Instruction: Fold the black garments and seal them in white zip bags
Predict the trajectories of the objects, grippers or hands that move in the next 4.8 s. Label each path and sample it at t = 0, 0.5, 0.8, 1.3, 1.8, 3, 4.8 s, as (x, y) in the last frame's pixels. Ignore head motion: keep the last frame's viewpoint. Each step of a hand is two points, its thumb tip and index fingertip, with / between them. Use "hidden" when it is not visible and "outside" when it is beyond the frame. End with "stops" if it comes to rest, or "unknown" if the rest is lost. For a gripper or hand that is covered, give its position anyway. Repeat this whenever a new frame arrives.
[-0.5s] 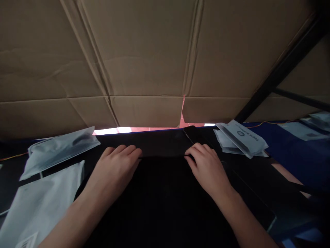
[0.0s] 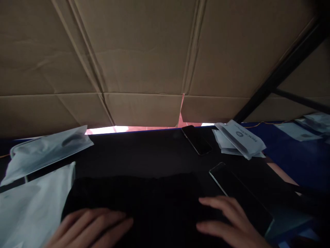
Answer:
black garment: (142, 210) (139, 217) (136, 214) (139, 215) (165, 216) (154, 212) (179, 200)
white zip bag: (34, 207) (34, 207) (34, 207) (34, 207) (34, 207) (34, 207) (145, 207)
right hand: outside/(195, 227) (203, 206)/(199, 196) (187, 215)/(178, 208) (199, 212)/(192, 202) (200, 210)/(192, 202) (194, 220)/(188, 194) (163, 236)/(154, 239)

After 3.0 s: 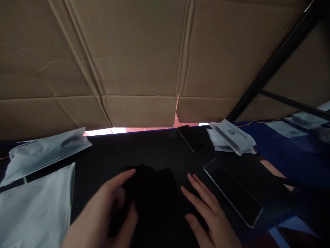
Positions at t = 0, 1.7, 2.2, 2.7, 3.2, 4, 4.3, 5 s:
black garment: (150, 203) (173, 193) (162, 225) (162, 207) (159, 212) (160, 207) (156, 213) (160, 195)
white zip bag: (36, 207) (141, 198) (147, 192) (138, 189) (126, 189) (121, 191) (122, 199) (124, 206)
left hand: (131, 202)/(132, 175) (139, 208)/(144, 188) (130, 194)/(143, 174) (117, 192)/(136, 172) (113, 187)/(124, 168) (137, 192)/(146, 174) (135, 197)/(144, 175) (142, 211)/(150, 181)
right hand: (188, 211)/(182, 187) (158, 224)/(150, 228) (155, 216)/(148, 225) (157, 232)/(154, 225) (173, 213)/(159, 205) (135, 233)/(130, 212) outside/(141, 202) (132, 242)/(123, 209)

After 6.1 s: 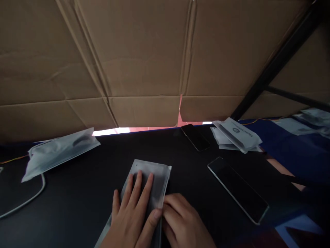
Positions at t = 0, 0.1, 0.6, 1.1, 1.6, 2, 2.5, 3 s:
white zip bag: (138, 205) (140, 203) (153, 206) (157, 207) (141, 199) (135, 193) (104, 194) (63, 194)
left hand: (151, 204)/(154, 177) (153, 197)/(155, 171) (158, 165)/(162, 164) (163, 165)/(165, 173) (149, 166)/(148, 154) (146, 208)/(150, 178) unknown
right hand: (164, 215)/(150, 209) (159, 219)/(142, 211) (176, 168)/(170, 170) (171, 179)/(171, 187) (157, 246)/(160, 244) (186, 195)/(182, 205) (186, 199)/(182, 208) (185, 199)/(178, 196)

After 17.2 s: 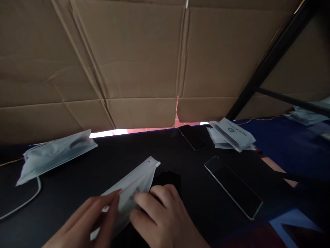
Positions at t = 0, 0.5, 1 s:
black garment: (162, 200) (162, 209) (168, 204)
white zip bag: (126, 196) (121, 197) (117, 197)
right hand: (140, 209)/(138, 220) outside/(146, 220) (169, 206)/(162, 189)

